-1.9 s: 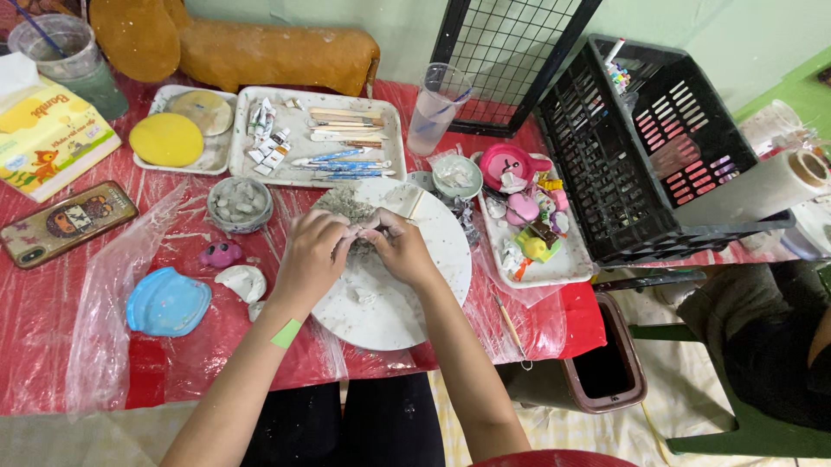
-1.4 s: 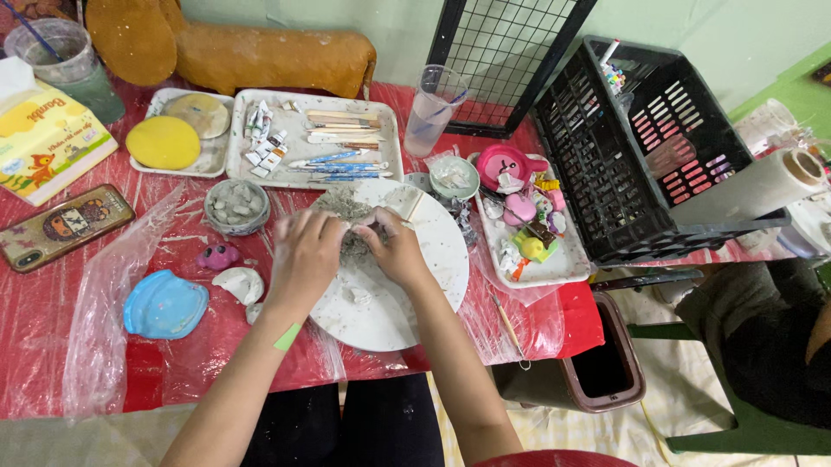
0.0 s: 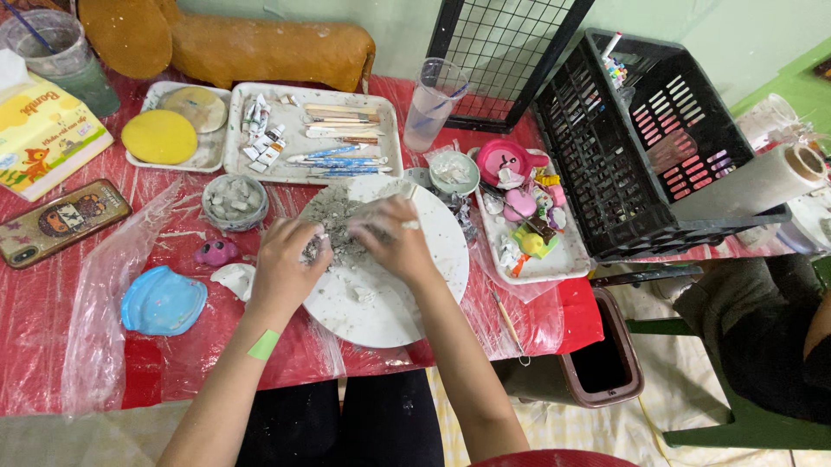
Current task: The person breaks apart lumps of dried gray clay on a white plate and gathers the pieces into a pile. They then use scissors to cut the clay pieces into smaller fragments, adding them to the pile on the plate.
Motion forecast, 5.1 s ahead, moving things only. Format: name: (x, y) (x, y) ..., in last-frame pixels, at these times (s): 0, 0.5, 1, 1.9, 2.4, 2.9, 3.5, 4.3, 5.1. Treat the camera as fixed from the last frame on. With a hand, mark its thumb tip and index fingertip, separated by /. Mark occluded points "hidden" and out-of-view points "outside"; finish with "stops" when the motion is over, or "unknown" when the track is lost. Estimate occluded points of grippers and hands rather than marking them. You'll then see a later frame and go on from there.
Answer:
pile of gray clay crumbs: (338, 226) (338, 226) (338, 226) (338, 226) (340, 228) (331, 229) (326, 227) (405, 215) (405, 215)
gray clay lump: (313, 246) (340, 236) (349, 232) (315, 237) hidden hidden hidden hidden hidden
left hand: (325, 242)/(317, 232) (343, 240)/(337, 226) (351, 237)/(344, 227) (327, 232)/(320, 225) (315, 235)/(306, 219) (345, 268)/(322, 216) (342, 270)/(334, 231) (345, 289)/(339, 279) (364, 306)/(357, 278)
right hand: (351, 231)/(351, 221) (355, 235)/(350, 228) (362, 230)/(358, 224) (365, 221)/(371, 215) (375, 215)/(382, 209) (355, 216)/(355, 209) (380, 232)/(361, 220) (394, 243)/(392, 233) (399, 232)/(379, 211)

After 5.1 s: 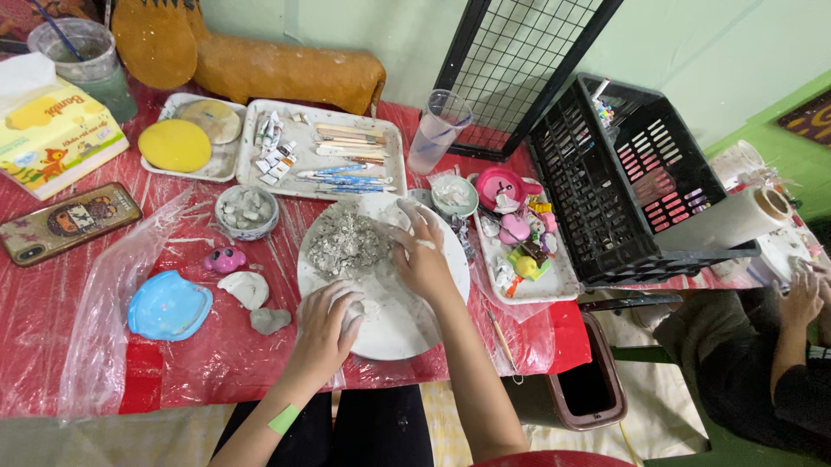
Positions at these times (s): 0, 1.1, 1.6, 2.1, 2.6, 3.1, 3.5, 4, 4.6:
small pale clay lump: (353, 309) (373, 310) (378, 302) (426, 225) (415, 229) (419, 239) (418, 244) (416, 249) (388, 265)
left hand: (360, 320)/(356, 293) (375, 326)/(370, 298) (365, 315)/(363, 298) (417, 230)/(415, 226) (417, 239)/(410, 234) (414, 251)/(414, 240) (416, 257)/(405, 250) (413, 261)/(406, 253) (359, 311)/(358, 292)
right hand: (398, 250)/(380, 229) (456, 286)/(442, 292) (379, 310)/(377, 294) (429, 233)/(426, 218) (443, 237)/(450, 225) (443, 249)/(450, 239) (468, 252)/(477, 241) (489, 271)/(495, 254) (390, 311)/(391, 289)

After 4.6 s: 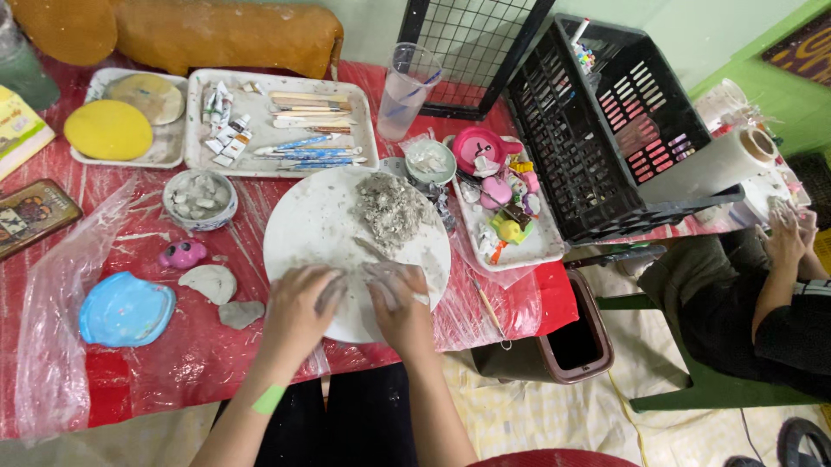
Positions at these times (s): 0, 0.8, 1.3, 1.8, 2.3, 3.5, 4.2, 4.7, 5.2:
wooden sculpting knife: (375, 253) (424, 243) (436, 245) (440, 231) (438, 230) (431, 234) (474, 258) (411, 262) (418, 325)
pile of gray clay crumbs: (391, 209) (391, 209) (394, 210) (396, 213) (397, 215) (393, 216) (351, 199) stops
small pale clay lump: (358, 246) (328, 268) hidden hidden hidden hidden hidden hidden (315, 277)
left hand: (342, 291)/(339, 272) (331, 286)/(324, 258) (354, 304)/(341, 264) (339, 301)/(331, 265) (333, 297)/(326, 261) (325, 293)/(321, 258) (329, 293)/(322, 257) (366, 295)/(356, 258) (325, 285)/(320, 269)
right hand: (373, 288)/(372, 266) (447, 256)/(450, 250) (459, 261)/(456, 260) (461, 245)/(456, 246) (456, 250)/(457, 255) (448, 241)/(448, 260) (496, 264)/(492, 284) (434, 277)/(440, 267) (447, 327)/(449, 317)

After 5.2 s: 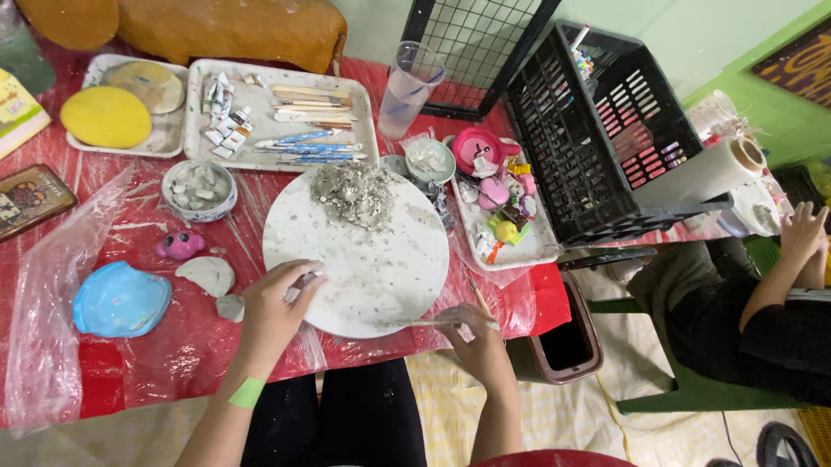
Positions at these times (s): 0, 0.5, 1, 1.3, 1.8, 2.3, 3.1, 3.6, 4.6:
wooden sculpting knife: (413, 323) (407, 247) (417, 320) (393, 280) (392, 304) (368, 280) (330, 231) (378, 254) (403, 235)
pile of gray clay crumbs: (353, 195) (353, 195) (353, 195) (353, 195) (353, 195) (353, 195) (333, 200) (337, 197) (394, 204)
small pale clay lump: (312, 272) (290, 274) hidden hidden hidden hidden hidden hidden (301, 283)
left hand: (322, 280)/(317, 265) (303, 273)/(300, 258) (309, 270)/(300, 271) (324, 272)/(307, 280) (308, 287)/(310, 301) (313, 286)/(313, 301) (337, 296)/(332, 310) (337, 292)/(325, 312) (320, 277)/(297, 289)
right hand: (441, 325)/(443, 315) (423, 250)/(429, 246) (443, 339)/(440, 322) (420, 296)/(413, 286) (409, 313)/(425, 309) (387, 286)/(411, 290) (347, 249)/(367, 252) (394, 261)/(412, 257) (415, 240)/(438, 244)

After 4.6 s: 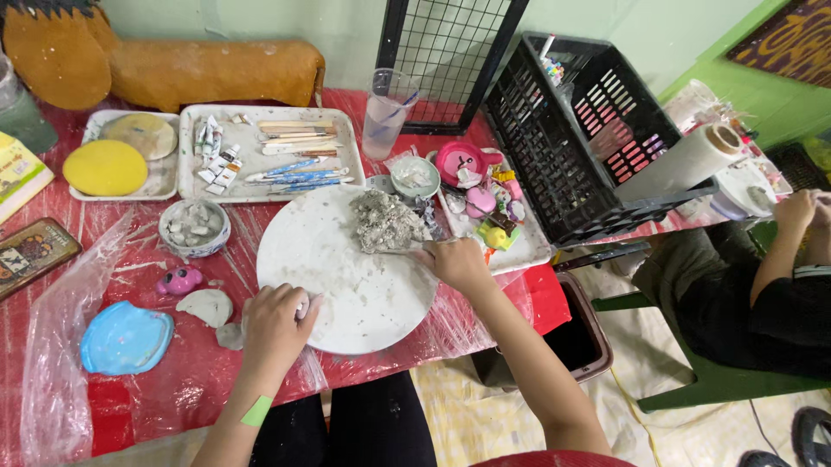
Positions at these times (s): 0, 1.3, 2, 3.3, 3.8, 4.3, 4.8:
wooden sculpting knife: (400, 252) (364, 246) (389, 249) (426, 250) stops
black-handled scissors: hidden hidden hidden hidden hidden (324, 254) (404, 275)
pile of gray clay crumbs: (387, 222) (363, 213) stops
small pale clay lump: (303, 307) (289, 330) (284, 327) hidden hidden hidden (324, 295)
left hand: (321, 299)/(299, 313) (306, 318)/(290, 332) (304, 317)/(286, 331) (330, 294)/(332, 258) (343, 294)/(344, 259) (315, 281)/(311, 275) (330, 303)/(316, 271)
right hand: (412, 255)/(435, 257) (383, 257)/(409, 268) (402, 246)/(417, 239) (484, 228)/(494, 220) (488, 257)/(498, 255) (383, 282)/(390, 269) (382, 295)/(385, 277)

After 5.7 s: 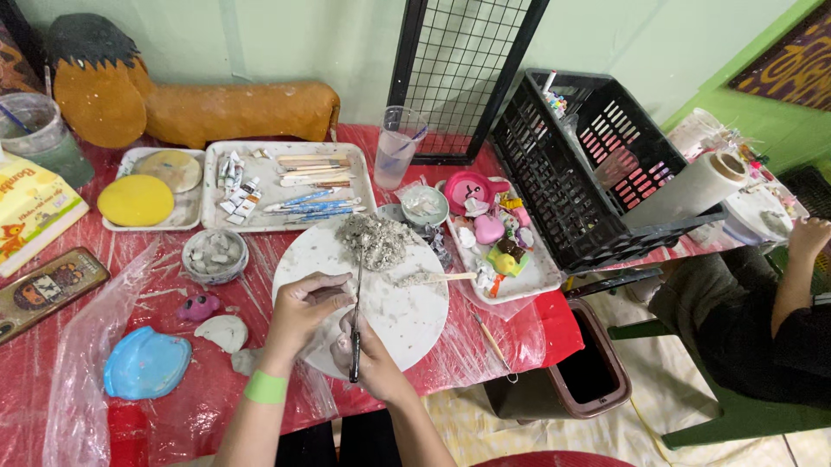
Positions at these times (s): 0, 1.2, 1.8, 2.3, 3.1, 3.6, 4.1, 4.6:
black-handled scissors: (356, 318) (381, 274) (375, 279) (377, 275) (373, 274) (374, 277) (368, 279) (364, 275)
small pale clay lump: (348, 288) (375, 250) (367, 251) (366, 252) (364, 251) (364, 250) (361, 251) (357, 247)
left hand: (348, 299)/(350, 277) (379, 260)/(380, 245) (372, 259)/(369, 249) (371, 259)/(370, 247) (368, 258)/(370, 246) (368, 257)/(367, 244) (364, 256)/(366, 244) (360, 254)/(361, 241)
right hand: (340, 341)/(342, 330) (378, 279)/(365, 303) (366, 286)/(355, 303) (376, 283)/(362, 303) (375, 282)/(361, 305) (374, 280)/(358, 305) (358, 287)/(353, 309) (375, 283)/(351, 305)

